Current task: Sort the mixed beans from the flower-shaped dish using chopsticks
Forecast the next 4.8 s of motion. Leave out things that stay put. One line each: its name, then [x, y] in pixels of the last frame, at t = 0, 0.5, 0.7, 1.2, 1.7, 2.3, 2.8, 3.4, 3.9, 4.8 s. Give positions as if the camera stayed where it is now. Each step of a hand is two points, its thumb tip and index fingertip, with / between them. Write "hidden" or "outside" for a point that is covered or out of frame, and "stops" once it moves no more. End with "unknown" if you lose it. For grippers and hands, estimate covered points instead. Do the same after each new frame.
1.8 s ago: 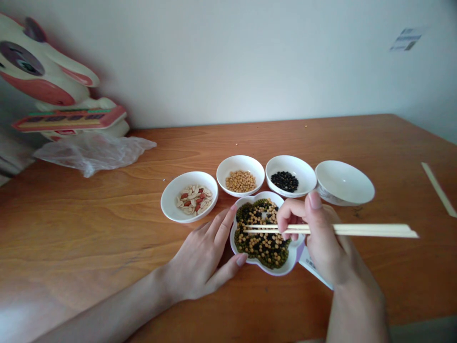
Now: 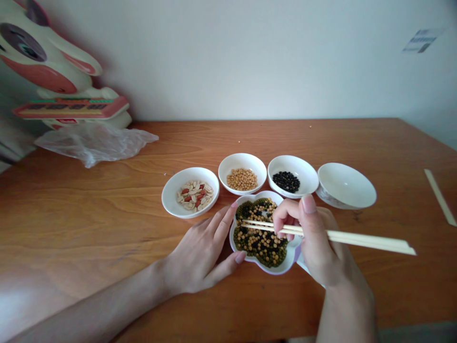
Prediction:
pair of wooden chopsticks: [331, 236] [337, 240] [357, 240] [373, 246] [351, 241] [351, 240] [356, 229] [351, 244] [357, 243] [380, 242]
right hand: [302, 200]/[283, 239] [310, 202]/[282, 239] [333, 202]/[296, 242] [343, 207]/[307, 249] [319, 204]/[293, 247] [321, 203]/[294, 245] [424, 208]/[315, 215] [359, 202]/[288, 215] [370, 201]/[294, 212] [368, 203]/[312, 227]

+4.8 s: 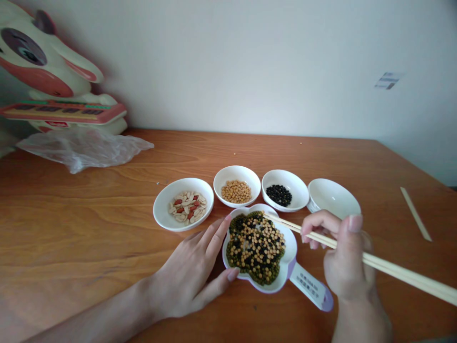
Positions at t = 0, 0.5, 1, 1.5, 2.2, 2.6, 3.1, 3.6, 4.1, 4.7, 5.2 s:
pair of wooden chopsticks: [365, 258] [370, 263] [352, 258] [350, 257] [344, 255] [343, 251] [378, 266] [349, 248] [349, 249] [350, 250] [357, 252]
right hand: [353, 221]/[304, 243] [358, 224]/[306, 246] [335, 222]/[298, 242] [333, 221]/[296, 242] [325, 219]/[294, 241] [323, 217]/[293, 240] [373, 226]/[305, 244] [341, 216]/[296, 242] [336, 216]/[297, 243] [336, 215]/[297, 243] [345, 216]/[300, 242]

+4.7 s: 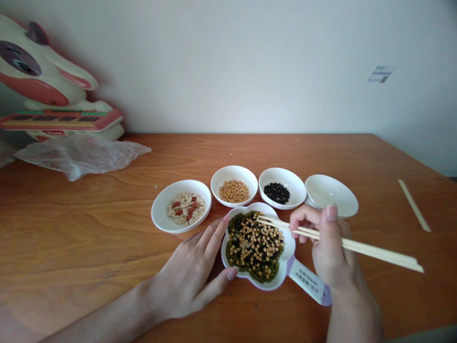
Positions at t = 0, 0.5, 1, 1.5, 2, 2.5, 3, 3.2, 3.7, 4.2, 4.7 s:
pair of wooden chopsticks: [344, 243] [351, 245] [357, 258] [342, 247] [343, 247] [330, 244] [329, 244] [331, 245] [352, 260] [347, 255] [330, 248]
right hand: [329, 210]/[293, 239] [338, 210]/[296, 238] [368, 217]/[288, 230] [346, 206]/[282, 223] [329, 211]/[287, 242] [312, 210]/[282, 243] [310, 210]/[282, 241] [316, 210]/[283, 242] [356, 216]/[285, 230] [345, 210]/[283, 230] [313, 213]/[279, 246]

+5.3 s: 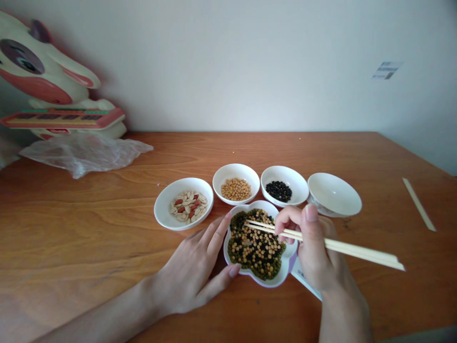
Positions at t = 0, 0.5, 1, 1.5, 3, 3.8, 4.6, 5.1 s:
pair of wooden chopsticks: [328, 243] [323, 242] [346, 249] [348, 247] [341, 242] [329, 246] [370, 257] [342, 247]
right hand: [308, 209]/[281, 243] [298, 209]/[279, 241] [331, 211]/[287, 241] [345, 208]/[286, 226] [325, 208]/[288, 239] [309, 213]/[282, 248] [390, 218]/[298, 226] [346, 206]/[283, 221]

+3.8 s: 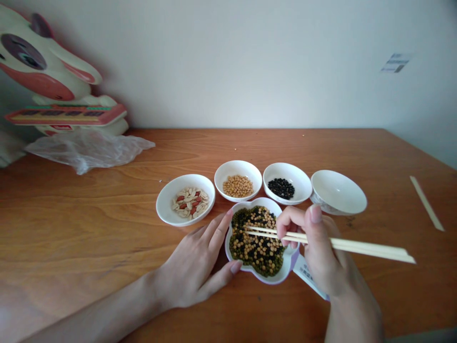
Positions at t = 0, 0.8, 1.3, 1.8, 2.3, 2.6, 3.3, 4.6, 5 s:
pair of wooden chopsticks: [333, 244] [377, 255] [348, 245] [335, 237] [319, 239] [319, 243] [316, 242] [345, 250] [365, 248]
right hand: [313, 210]/[285, 245] [400, 215]/[301, 223] [353, 203]/[285, 218] [314, 200]/[283, 245] [295, 207]/[271, 245] [297, 210]/[273, 249] [289, 210]/[270, 250] [334, 206]/[285, 225] [359, 215]/[300, 242]

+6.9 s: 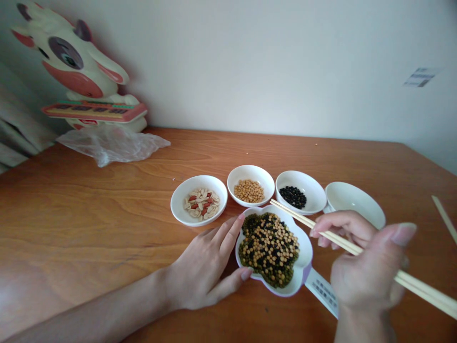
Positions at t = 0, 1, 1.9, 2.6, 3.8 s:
pair of wooden chopsticks: [395, 276] [365, 255] [376, 260] [377, 261] [383, 261]
right hand: [409, 231]/[314, 234] [356, 220]/[302, 247] [369, 224]/[308, 247] [369, 223]/[311, 247] [374, 223]/[315, 248]

